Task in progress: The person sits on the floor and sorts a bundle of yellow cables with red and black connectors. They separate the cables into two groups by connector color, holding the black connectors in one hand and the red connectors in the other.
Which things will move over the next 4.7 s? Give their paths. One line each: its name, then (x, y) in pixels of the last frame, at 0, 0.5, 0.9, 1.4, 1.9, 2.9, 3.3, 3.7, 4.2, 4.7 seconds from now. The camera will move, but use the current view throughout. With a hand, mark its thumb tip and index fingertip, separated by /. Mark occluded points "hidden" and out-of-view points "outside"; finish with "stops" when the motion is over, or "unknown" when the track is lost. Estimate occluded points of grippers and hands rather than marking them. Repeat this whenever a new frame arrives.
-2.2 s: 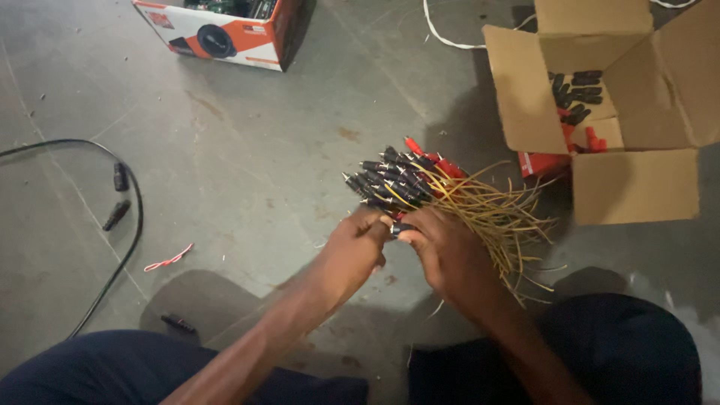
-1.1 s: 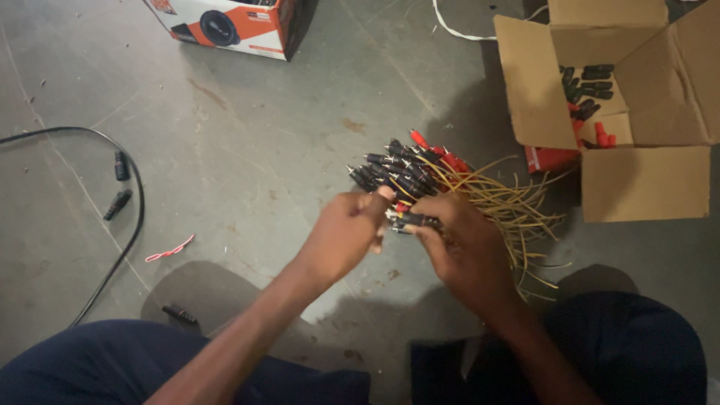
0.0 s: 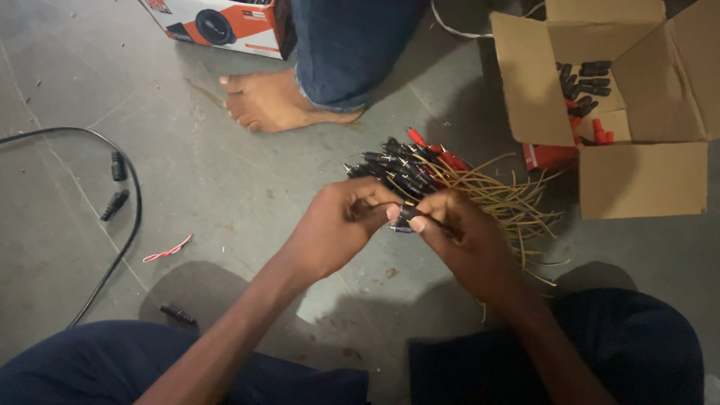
bunch of yellow cables with black connectors: (425, 219) (430, 231) (422, 227) (421, 224) (414, 221) (375, 228) (401, 238) (320, 241) (369, 252) (345, 244)
left hand: (398, 212)/(400, 213) (413, 220)/(420, 209) (388, 232)/(395, 229) (382, 225)/(392, 217) (387, 223)/(394, 214) (372, 175)/(391, 205) (413, 205)/(419, 221) (312, 190)/(308, 196) (381, 198)/(380, 209) (357, 192)/(349, 198)
right hand: (421, 223)/(426, 218) (437, 203)/(433, 250) (420, 236)/(413, 223) (423, 229)/(422, 230) (422, 229)/(421, 238) (452, 183)/(470, 172) (472, 209)/(479, 199) (453, 185)/(466, 172) (441, 168)/(457, 164) (422, 187)/(431, 178)

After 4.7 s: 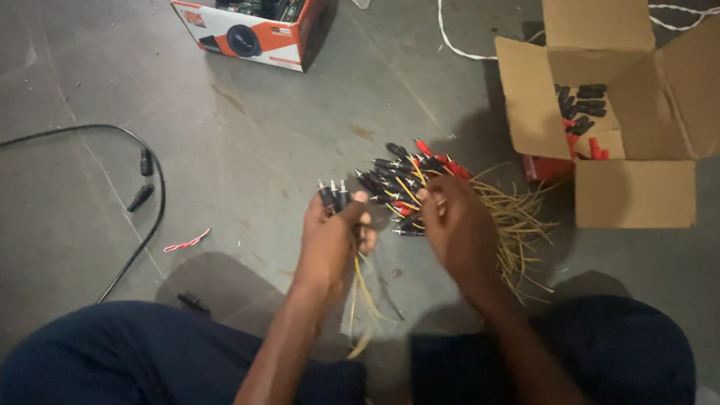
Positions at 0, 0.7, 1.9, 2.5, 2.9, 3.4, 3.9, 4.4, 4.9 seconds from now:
bunch of yellow cables with black connectors: (350, 242) (349, 225) (356, 229) (361, 243) (363, 245) (351, 246) (358, 249) stops
left hand: (363, 195)/(355, 200) (337, 175)/(351, 200) (348, 180)/(357, 199) (373, 184)/(361, 213) (373, 190)/(363, 213) (359, 190)/(355, 210) (367, 186)/(367, 206) (378, 193)/(371, 209) (369, 183)/(368, 214)
right hand: (423, 192)/(431, 184) (387, 258)/(384, 247) (378, 250)/(380, 244) (416, 207)/(422, 199) (414, 213)/(416, 204) (376, 242)/(384, 230) (379, 252)/(370, 237) (420, 207)/(425, 187) (425, 201)/(435, 177)

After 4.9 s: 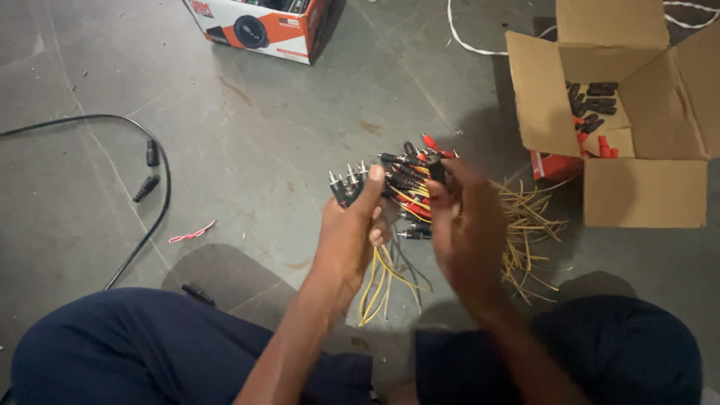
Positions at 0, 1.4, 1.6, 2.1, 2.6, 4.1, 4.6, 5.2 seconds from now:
bunch of yellow cables with black connectors: (369, 234) (361, 239) (360, 239) (374, 223) (336, 211) (385, 259) (391, 280) (355, 246)
left hand: (377, 168)/(374, 200) (377, 184)/(369, 200) (377, 182)/(365, 198) (389, 168)/(397, 190) (330, 152)/(338, 169) (428, 247)/(416, 234) (437, 273)/(426, 272) (385, 210)/(384, 211)
right hand: (433, 186)/(445, 163) (417, 195)/(419, 177) (421, 191)/(425, 182) (391, 207)/(395, 192) (390, 238)/(384, 225) (428, 214)/(406, 205) (433, 200)/(364, 227) (422, 223)/(419, 214)

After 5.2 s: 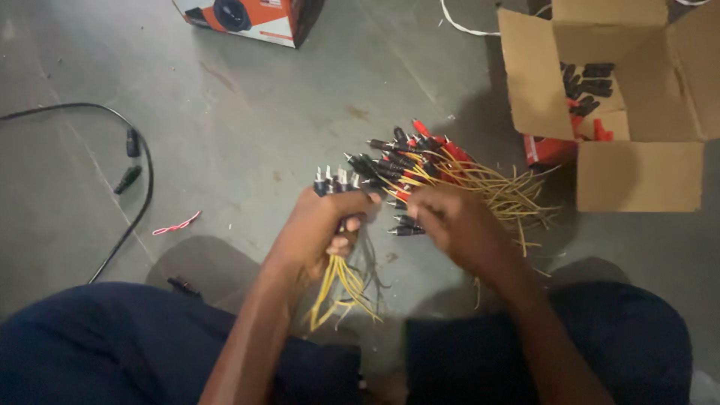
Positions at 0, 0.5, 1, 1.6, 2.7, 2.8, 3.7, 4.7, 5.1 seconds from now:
bunch of yellow cables with black connectors: (339, 242) (338, 241) (369, 240) (377, 234) (250, 220) (276, 224) (332, 234) (351, 224) (343, 217)
left hand: (370, 202)/(369, 204) (374, 194)/(357, 205) (388, 179)/(392, 199) (398, 187)/(399, 191) (233, 153)/(235, 162) (272, 158)/(264, 173) (343, 174)/(336, 187) (366, 174)/(365, 165) (350, 176)/(352, 172)
right hand: (411, 215)/(407, 204) (403, 245)/(400, 226) (391, 197)/(384, 191) (394, 210)/(389, 194) (361, 253)/(365, 256) (386, 225)/(392, 213) (398, 180)/(394, 185) (375, 212)/(377, 199) (414, 189)/(406, 179)

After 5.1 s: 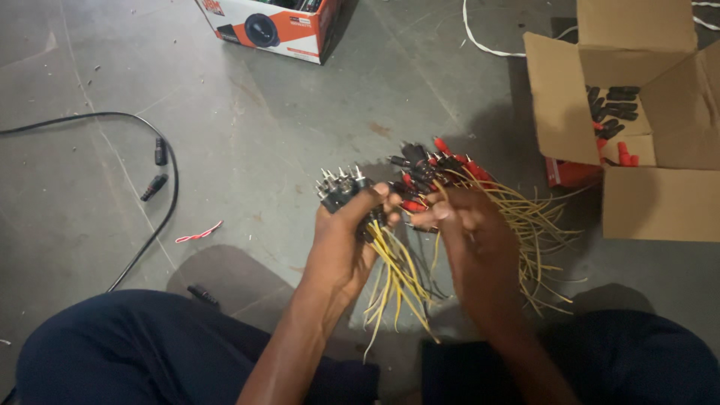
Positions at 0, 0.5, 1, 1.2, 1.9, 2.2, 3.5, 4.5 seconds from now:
bunch of yellow cables with black connectors: (371, 231) (375, 229) (371, 230) (371, 238) (253, 214) (263, 222) (376, 242) (379, 237)
left hand: (381, 191)/(382, 187) (369, 184)/(381, 179) (375, 178)/(370, 176) (378, 188)/(372, 175) (225, 149)/(224, 151) (253, 157)/(250, 164) (372, 181)/(379, 186) (395, 199)/(388, 191)
right hand: (443, 207)/(435, 197) (416, 232)/(411, 227) (388, 250)/(391, 219) (372, 262)/(374, 221) (358, 296)/(373, 299) (424, 240)/(431, 234) (412, 226)/(399, 224) (415, 243)/(402, 213)

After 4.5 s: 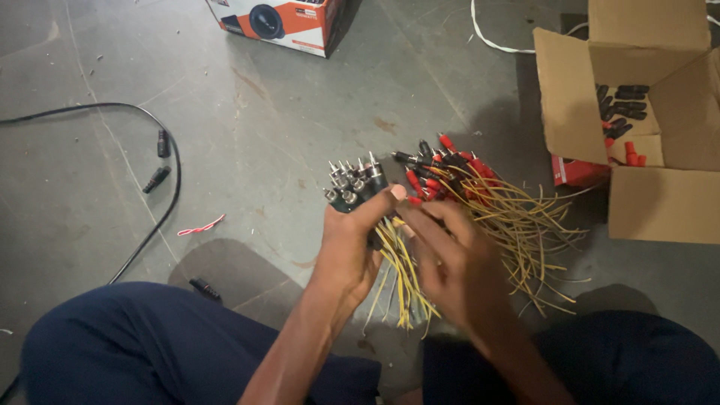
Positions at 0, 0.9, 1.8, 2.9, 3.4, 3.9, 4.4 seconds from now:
bunch of yellow cables with black connectors: (382, 231) (354, 233) (362, 237) (376, 233) (379, 230) (391, 230) (399, 234)
left hand: (398, 192)/(392, 184) (368, 174)/(355, 192) (379, 181)/(352, 179) (373, 180)/(372, 182) (383, 176)/(384, 185) (411, 186)/(410, 182) (416, 187)/(418, 191)
right hand: (418, 237)/(405, 207) (420, 227)/(426, 209) (463, 163)/(469, 145) (412, 205)/(411, 197) (403, 229)/(401, 214) (421, 199)/(436, 188) (422, 208)/(433, 192)

